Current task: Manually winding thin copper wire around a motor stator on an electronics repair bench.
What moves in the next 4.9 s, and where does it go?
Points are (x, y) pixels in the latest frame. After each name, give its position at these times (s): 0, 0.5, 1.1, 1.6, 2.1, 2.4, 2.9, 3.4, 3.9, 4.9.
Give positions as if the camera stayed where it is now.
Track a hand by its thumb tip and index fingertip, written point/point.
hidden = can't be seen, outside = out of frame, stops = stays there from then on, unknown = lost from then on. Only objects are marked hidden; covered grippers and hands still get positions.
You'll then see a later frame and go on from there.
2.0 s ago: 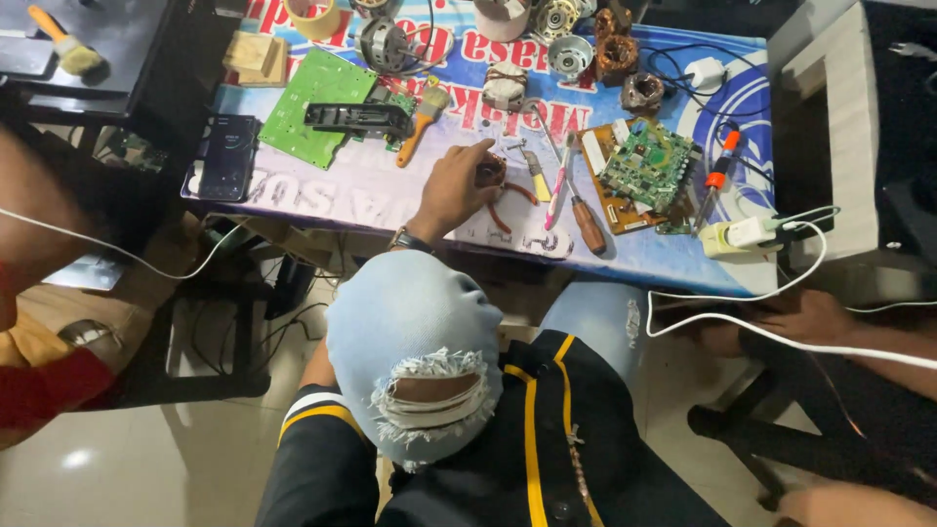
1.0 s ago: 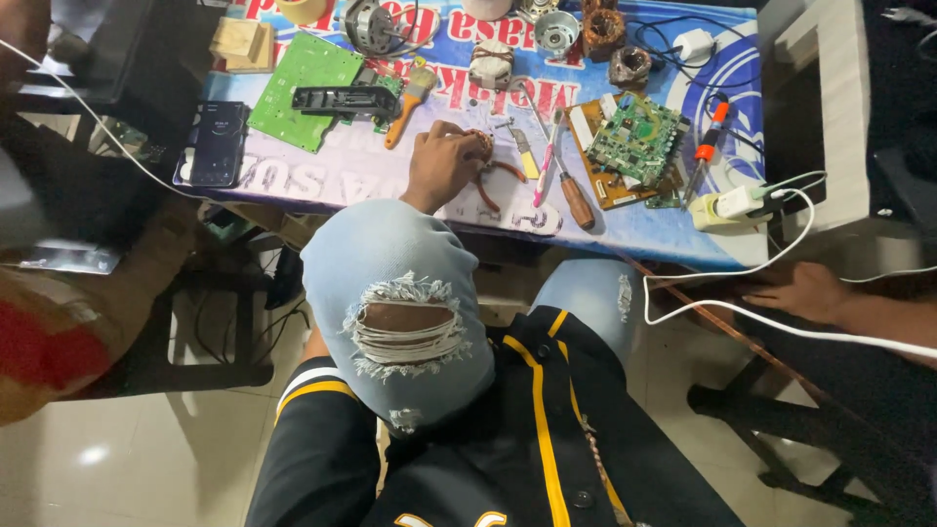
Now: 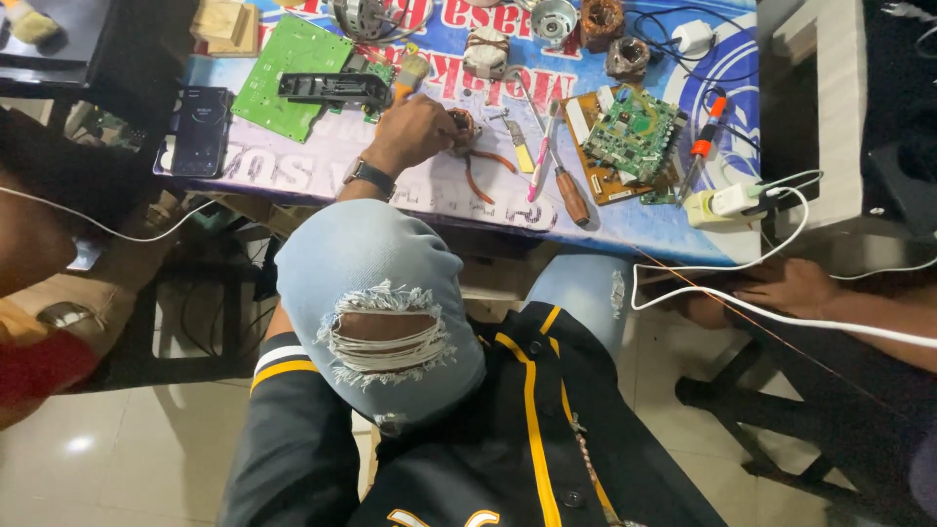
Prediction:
thin copper wire: (761, 328) (756, 333) (736, 338) (684, 366) (564, 268) (468, 188) (481, 205) stops
left hand: (454, 136)/(453, 137) (468, 131)/(458, 135) (474, 128)/(462, 139) (474, 129)/(462, 139) (471, 147)/(471, 137) (462, 165)/(470, 158) (482, 211)/(483, 202) (480, 203)/(478, 204) (481, 198)/(480, 199) (480, 204)/(470, 219)
right hand: (760, 290)/(727, 287) (756, 291)/(727, 283) (770, 287)/(739, 266) (761, 289)/(728, 285) (697, 265)/(676, 248) (486, 197)/(474, 200) (492, 200)/(478, 212) (487, 215)/(481, 218) (493, 208)/(487, 215) (479, 214)/(473, 226)

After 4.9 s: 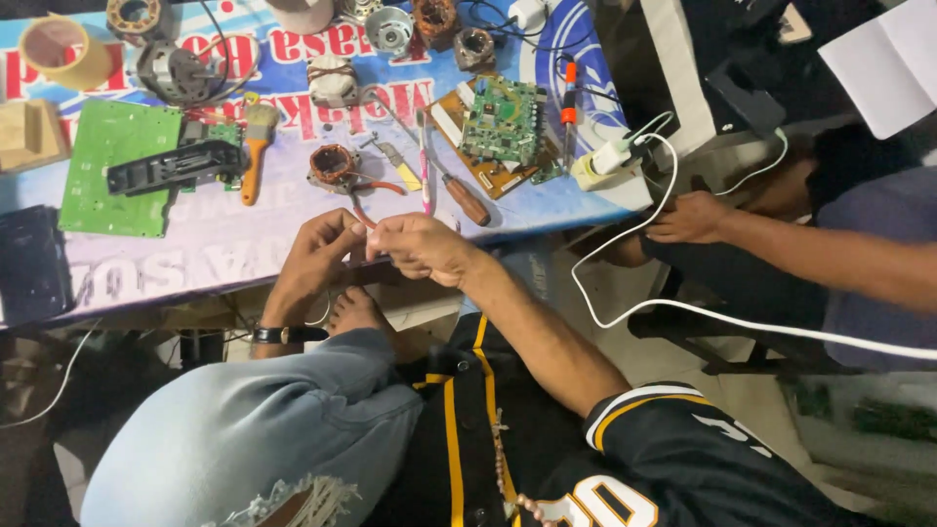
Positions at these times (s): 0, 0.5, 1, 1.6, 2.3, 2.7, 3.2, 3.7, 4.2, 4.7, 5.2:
thin copper wire: (366, 230) (366, 240) (368, 239) (374, 237) (376, 239) (369, 246) (365, 253) (349, 316) (380, 181) (374, 137) (396, 146)
left hand: (368, 227)/(365, 246) (365, 225)/(359, 247) (366, 227)/(359, 247) (371, 235)/(364, 255) (369, 239)/(367, 247) (363, 234)/(362, 242) (366, 239)/(365, 248) (379, 222)/(391, 185) (377, 239)/(378, 226) (336, 196)/(339, 190) (361, 176)/(368, 167)
right hand: (372, 237)/(371, 251) (371, 249)/(371, 255) (377, 237)/(384, 250) (380, 228)/(389, 242) (382, 237)/(384, 244) (380, 248)/(378, 253) (369, 258)/(374, 268) (351, 313)/(344, 319) (391, 179)/(382, 181) (375, 134)/(373, 145) (402, 140)/(399, 152)

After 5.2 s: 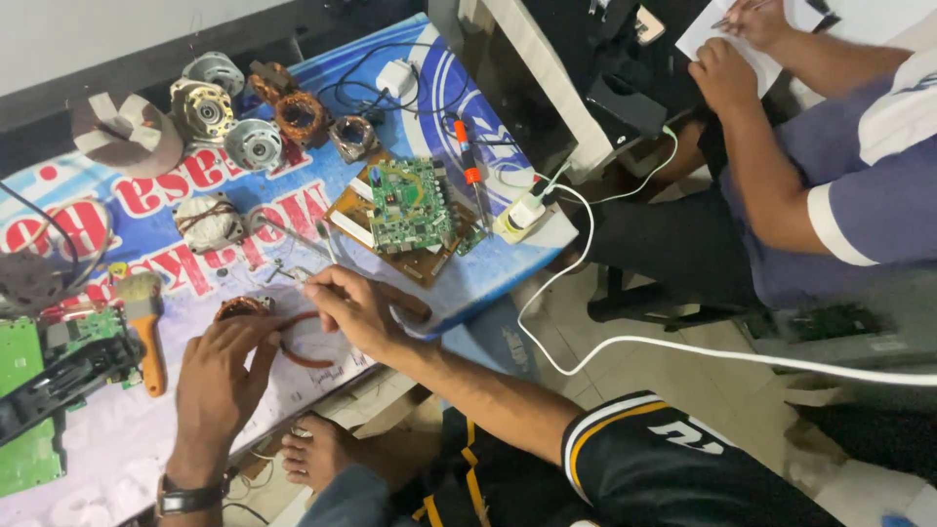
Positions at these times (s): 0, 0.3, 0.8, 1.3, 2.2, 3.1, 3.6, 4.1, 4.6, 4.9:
thin copper wire: (303, 290) (308, 292) (301, 293) (307, 306) (296, 326) (261, 341) (263, 340) (262, 354) (273, 355) (267, 338)
copper-wound motor stator: (243, 313) (241, 311) (238, 316) (246, 321) (235, 324) (218, 337) (223, 333) (226, 330) (219, 337) (217, 336)
left hand: (276, 335)/(281, 318) (274, 331)/(276, 324) (276, 335)/(270, 334) (276, 339)/(256, 340) (246, 360)/(236, 341) (232, 358)/(233, 348) (232, 355)/(237, 341) (247, 347)/(242, 336) (241, 345)/(241, 340) (239, 345)/(239, 337)
right hand: (308, 289)/(309, 299) (320, 292)/(324, 303) (309, 295)/(311, 304) (318, 307)/(315, 310) (307, 335)/(303, 338) (273, 335)/(273, 336) (271, 333)/(269, 336) (269, 358)/(268, 362) (288, 352)/(287, 356) (280, 334)/(280, 335)

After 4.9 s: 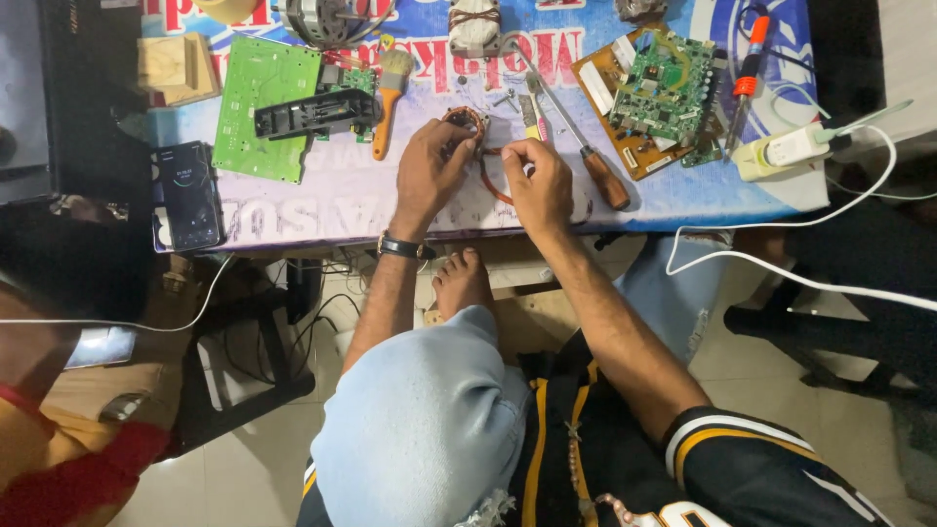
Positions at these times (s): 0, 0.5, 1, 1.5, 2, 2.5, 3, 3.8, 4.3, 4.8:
thin copper wire: (495, 151) (483, 143) (483, 142) (478, 134) (480, 135) (490, 147) (452, 105) (517, 172) (508, 177) (513, 179)
left hand: (473, 143)/(473, 138) (474, 143)/(472, 138) (479, 146)/(474, 138) (473, 129)/(469, 134) (474, 139)/(471, 146) (474, 121)/(467, 136) (406, 67)/(410, 75) (455, 113)/(454, 86) (456, 115)/(458, 100) (480, 125)/(461, 131)
right hand: (507, 152)/(505, 154) (489, 144)/(488, 144) (485, 146)/(489, 156) (477, 147)/(479, 157) (492, 150)/(487, 164) (493, 164)/(495, 159) (532, 193)/(531, 181) (524, 188)/(522, 191) (526, 186)/(522, 186) (532, 188)/(528, 188)

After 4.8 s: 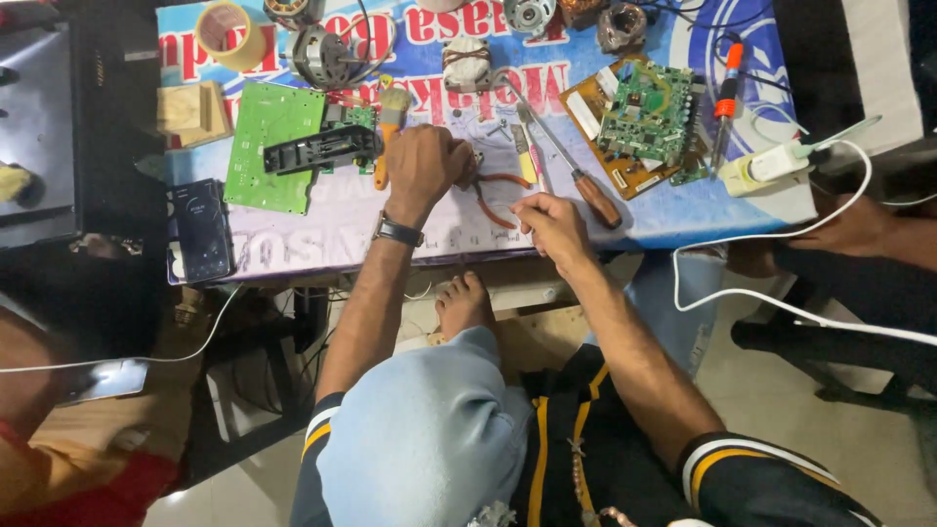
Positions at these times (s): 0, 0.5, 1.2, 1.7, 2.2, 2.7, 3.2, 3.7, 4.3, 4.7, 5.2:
thin copper wire: (501, 202) (503, 208) (532, 227) (531, 216) (428, 124) (410, 133) (401, 160) (557, 259) (571, 269) (540, 273) (613, 265)
left hand: (467, 152)/(449, 158) (452, 143)/(449, 142) (450, 134)/(447, 137) (452, 133)/(450, 140) (391, 90)/(394, 98) (310, 61)/(316, 73) (279, 111)/(287, 132) (573, 296)/(551, 297) (447, 190)/(443, 164) (477, 176)/(460, 173) (464, 178)/(453, 177)
right hand: (518, 210)/(515, 210) (523, 220)/(520, 208) (579, 265)/(566, 252) (579, 252)/(564, 227) (601, 243)/(594, 212) (597, 234)/(593, 208) (531, 251)/(518, 235) (569, 253)/(545, 231) (625, 316)/(614, 294) (585, 316)/(554, 328) (721, 338)/(651, 317)

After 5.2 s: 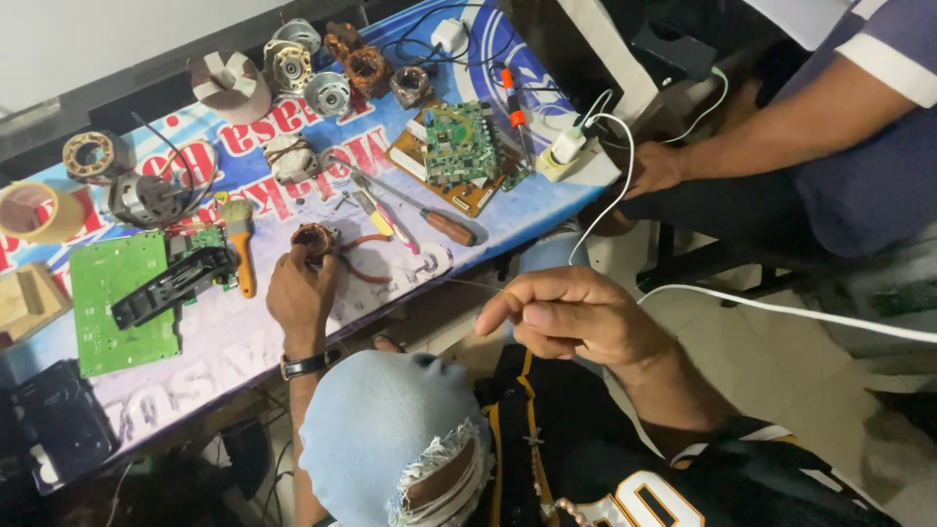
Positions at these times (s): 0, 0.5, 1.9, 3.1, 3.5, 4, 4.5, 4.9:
thin copper wire: (468, 284) (464, 272) (461, 288) (507, 242) (626, 278) (634, 267) (641, 263) (643, 264)
left hand: (326, 260)/(318, 263) (308, 260)/(297, 244) (327, 268)/(323, 253) (309, 290)/(289, 270) (324, 293)/(328, 286) (317, 298)/(319, 297) (296, 293)/(307, 289) (310, 299)/(313, 295)
right hand: (527, 314)/(478, 320) (501, 302)/(463, 307) (515, 320)/(470, 332) (539, 274)/(494, 273) (536, 270)/(494, 269) (548, 258)/(505, 255) stops

